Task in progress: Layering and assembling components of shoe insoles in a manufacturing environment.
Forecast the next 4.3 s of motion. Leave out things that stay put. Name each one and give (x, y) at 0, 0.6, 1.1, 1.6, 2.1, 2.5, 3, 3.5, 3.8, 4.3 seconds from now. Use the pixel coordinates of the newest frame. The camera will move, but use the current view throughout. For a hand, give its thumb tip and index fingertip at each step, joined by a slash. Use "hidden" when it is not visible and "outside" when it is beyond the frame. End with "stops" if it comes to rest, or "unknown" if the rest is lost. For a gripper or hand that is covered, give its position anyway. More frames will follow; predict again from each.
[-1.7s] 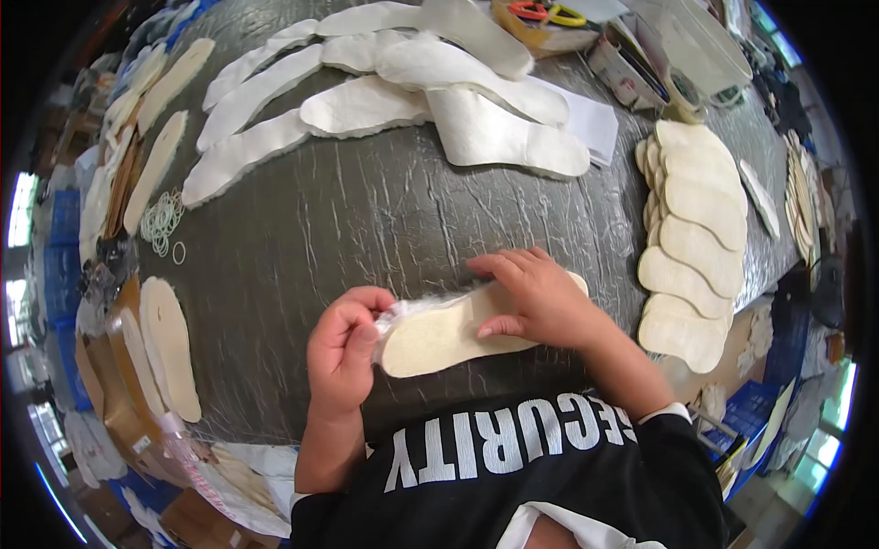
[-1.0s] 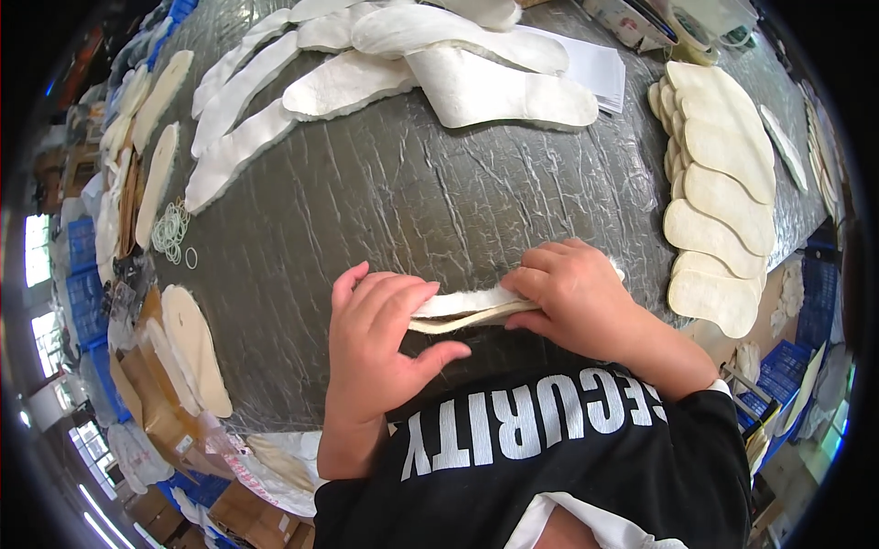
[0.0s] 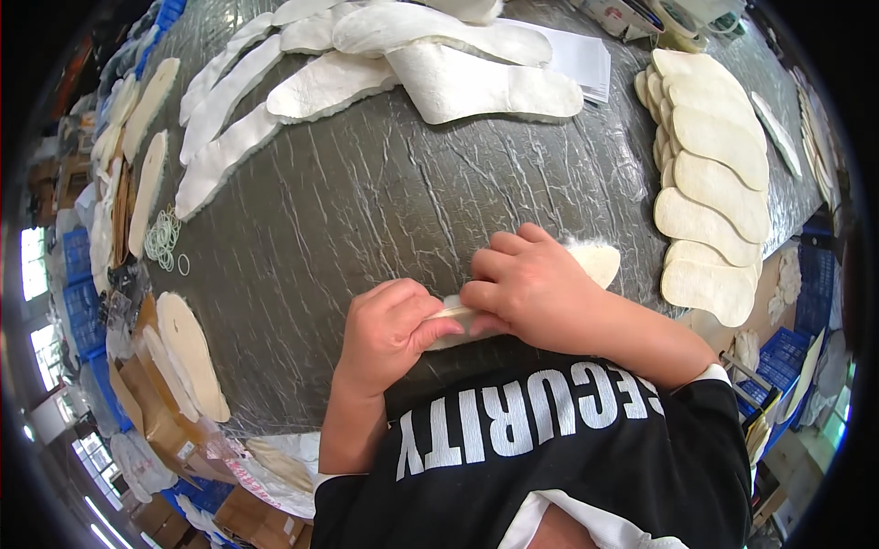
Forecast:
beige insole layered with white fleece: (488, 305) (504, 292) (509, 322) (513, 332) (516, 331) (515, 338) (510, 345) (503, 348) stops
left hand: (461, 334)/(435, 315) (466, 343)/(414, 272) (470, 337)/(458, 310) (461, 327)/(455, 332) (449, 316)/(447, 315) (477, 341)/(475, 329) (475, 345)/(472, 336) (474, 343)/(471, 333) (471, 332)/(466, 332) (468, 333)/(464, 333)
right hand: (475, 330)/(478, 297) (470, 261)/(470, 278) (466, 315)/(464, 327) (462, 321)/(462, 335) (494, 306)/(494, 316) (494, 316)/(501, 327) (491, 320)/(502, 324) (495, 323)/(504, 328) (500, 319)/(502, 321) (518, 331)/(529, 334)

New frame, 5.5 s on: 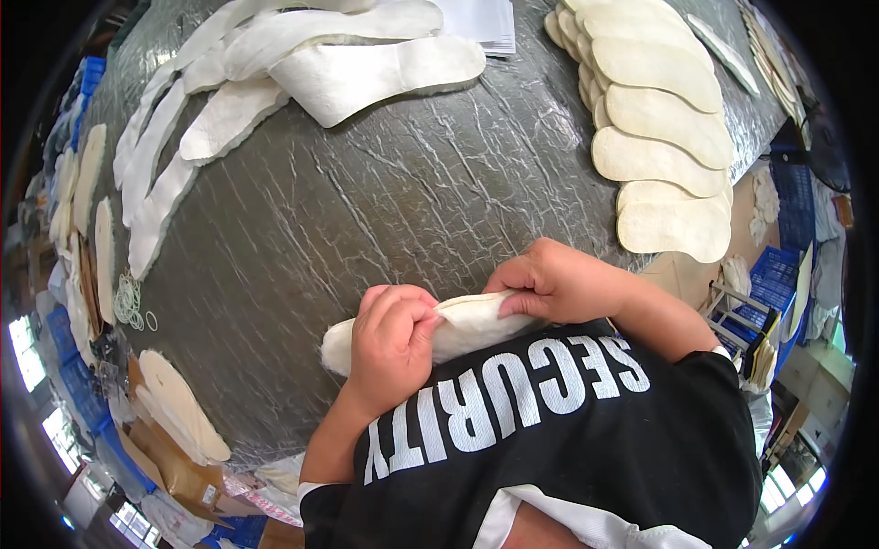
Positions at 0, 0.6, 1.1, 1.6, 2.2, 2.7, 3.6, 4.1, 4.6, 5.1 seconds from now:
beige insole layered with white fleece: (460, 324) (438, 338) (417, 345) (423, 330) (421, 338) (392, 315) (430, 337) (447, 343) (448, 314) (507, 304)
left hand: (436, 315)/(426, 319) (435, 334)/(408, 311) (418, 356)/(391, 328) (424, 337)/(413, 333) (423, 356)/(389, 313) (401, 308)/(384, 289) (401, 319)/(384, 288) (410, 294)/(403, 284) (415, 285)/(396, 290) (419, 316)/(392, 314)
right hand: (501, 325)/(487, 304) (473, 315)/(483, 305) (498, 317)/(501, 309) (471, 350)/(449, 307) (479, 327)/(464, 317) (451, 301)/(428, 250) (496, 262)/(481, 241) (453, 265)/(460, 247) (447, 315)/(403, 248) (521, 220)/(542, 185)

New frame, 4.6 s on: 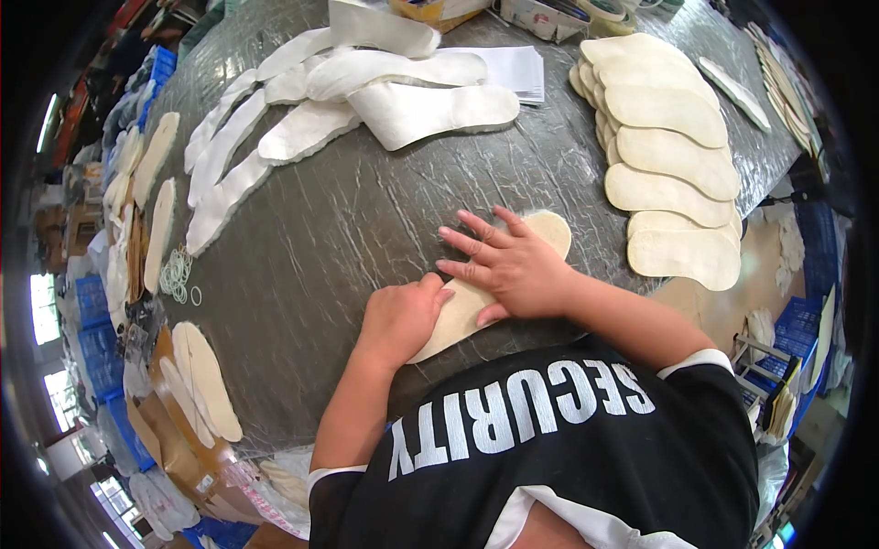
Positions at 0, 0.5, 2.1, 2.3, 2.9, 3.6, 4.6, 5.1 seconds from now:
beige insole layered with white fleece: (474, 291) (494, 248) (175, 392) (180, 404) stops
white fleece insole: (433, 110) (433, 110) (433, 110) (433, 110) (436, 110) (400, 267) (397, 340) (454, 327)
left hand: (448, 295)/(431, 299) (448, 319)/(426, 313) (203, 434)/(189, 423) (226, 360)/(220, 350) (425, 133)/(435, 119) (369, 340)/(356, 354) (339, 380)/(338, 390) (366, 356)/(369, 314)
right hand: (473, 323)/(441, 260) (540, 237)/(557, 209) (497, 231)/(478, 230) (535, 215)/(527, 203) (553, 240)/(544, 232) (381, 157)/(401, 140) (427, 265)/(432, 245) (512, 282)/(503, 239)

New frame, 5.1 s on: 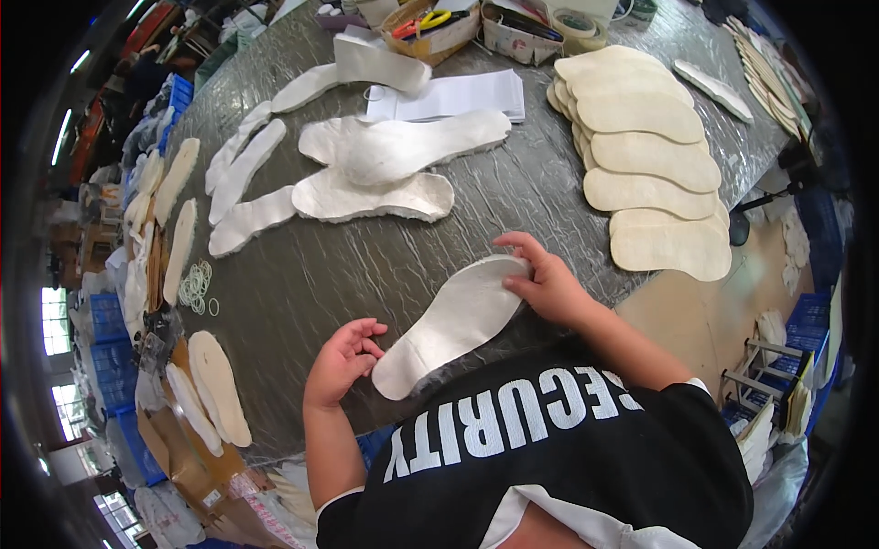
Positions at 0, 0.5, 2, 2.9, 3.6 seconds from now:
white fleece insole: (450, 324) (506, 294) (492, 336) stops
beige felt insole: (670, 251) (670, 251) (668, 252) (637, 192) (544, 228)
left hand: (374, 361)/(376, 322) (386, 354)/(390, 345) (319, 330)/(320, 323) (639, 218)/(639, 206) (533, 274)/(485, 188)
right hand: (507, 287)/(496, 248) (567, 271)/(551, 252) (719, 265)/(727, 265) (684, 238)/(678, 220) (575, 202)/(550, 201)

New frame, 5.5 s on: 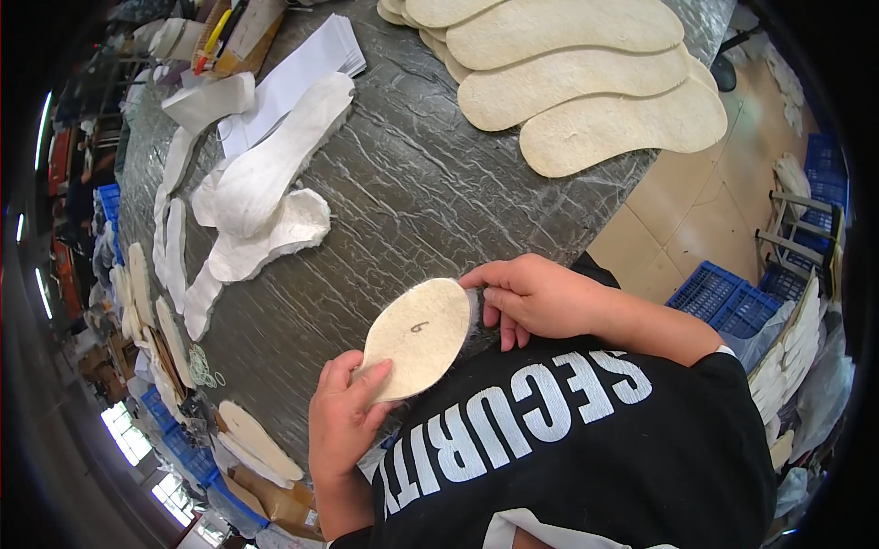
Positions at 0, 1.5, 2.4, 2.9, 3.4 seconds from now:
white fleece insole: (471, 313) (379, 336) (380, 325) (379, 318) (357, 316)
beige felt insole: (416, 338) (425, 338) (423, 327) (421, 324) (406, 313)
left hand: (393, 407)/(386, 366) (389, 392)/(365, 360) (369, 368)/(362, 361) (371, 353)/(367, 353) (366, 342)/(360, 330)

